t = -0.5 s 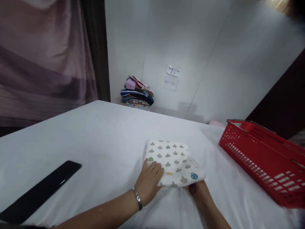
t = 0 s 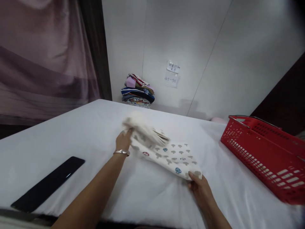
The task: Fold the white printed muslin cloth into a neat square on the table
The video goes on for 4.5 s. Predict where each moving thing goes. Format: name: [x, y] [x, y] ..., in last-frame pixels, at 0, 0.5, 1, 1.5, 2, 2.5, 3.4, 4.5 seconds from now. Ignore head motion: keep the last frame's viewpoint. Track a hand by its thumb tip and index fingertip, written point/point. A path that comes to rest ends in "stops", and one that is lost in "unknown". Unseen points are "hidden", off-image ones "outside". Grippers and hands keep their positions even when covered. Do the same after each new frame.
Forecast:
white mushroom-print muslin cloth: [160, 149] [154, 163] [154, 163] [150, 174] [150, 179] [151, 177] [141, 176] [138, 179]
left hand: [132, 132]/[132, 134] [118, 143]/[110, 136] [137, 157]/[140, 153] [136, 163]/[143, 162] [140, 179]/[144, 175] [127, 173]/[129, 166] [110, 172]/[117, 167] [65, 173]/[75, 175]
right hand: [190, 173]/[189, 172] [189, 187]/[190, 193] [188, 155]/[189, 159] outside [166, 152]/[163, 152] [170, 145]/[170, 147] [152, 195]/[150, 186] [183, 158]/[177, 149]

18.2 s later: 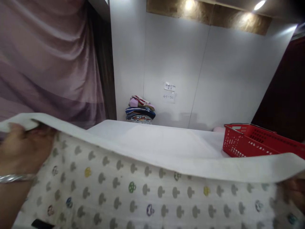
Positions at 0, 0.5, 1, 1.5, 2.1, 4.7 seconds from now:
white mushroom-print muslin cloth: hidden [161, 154] [160, 159] [161, 155] [158, 155] [152, 151]

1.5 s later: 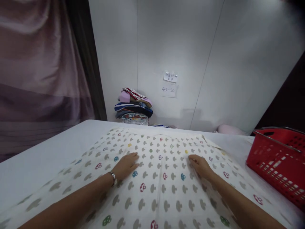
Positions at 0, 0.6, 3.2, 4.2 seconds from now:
white mushroom-print muslin cloth: [160, 178] [155, 172] [143, 186] hidden
left hand: [139, 163]/[140, 158] [142, 136]/[143, 136] [93, 177]/[99, 170] unknown
right hand: [191, 159]/[186, 158] [174, 139]/[173, 136] outside [212, 195]/[211, 186]

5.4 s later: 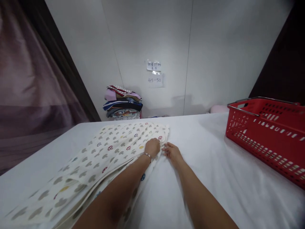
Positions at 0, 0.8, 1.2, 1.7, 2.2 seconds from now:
white mushroom-print muslin cloth: [107, 165] [106, 163] [108, 167] [111, 176] [115, 192]
left hand: [159, 144]/[159, 145] [161, 147]/[163, 144] [164, 154]/[166, 152] [167, 185]/[173, 180] [180, 191]/[185, 189]
right hand: [165, 146]/[165, 142] [167, 141]/[165, 144] [165, 146]/[167, 146] [168, 160]/[167, 155] [211, 182]/[199, 170]

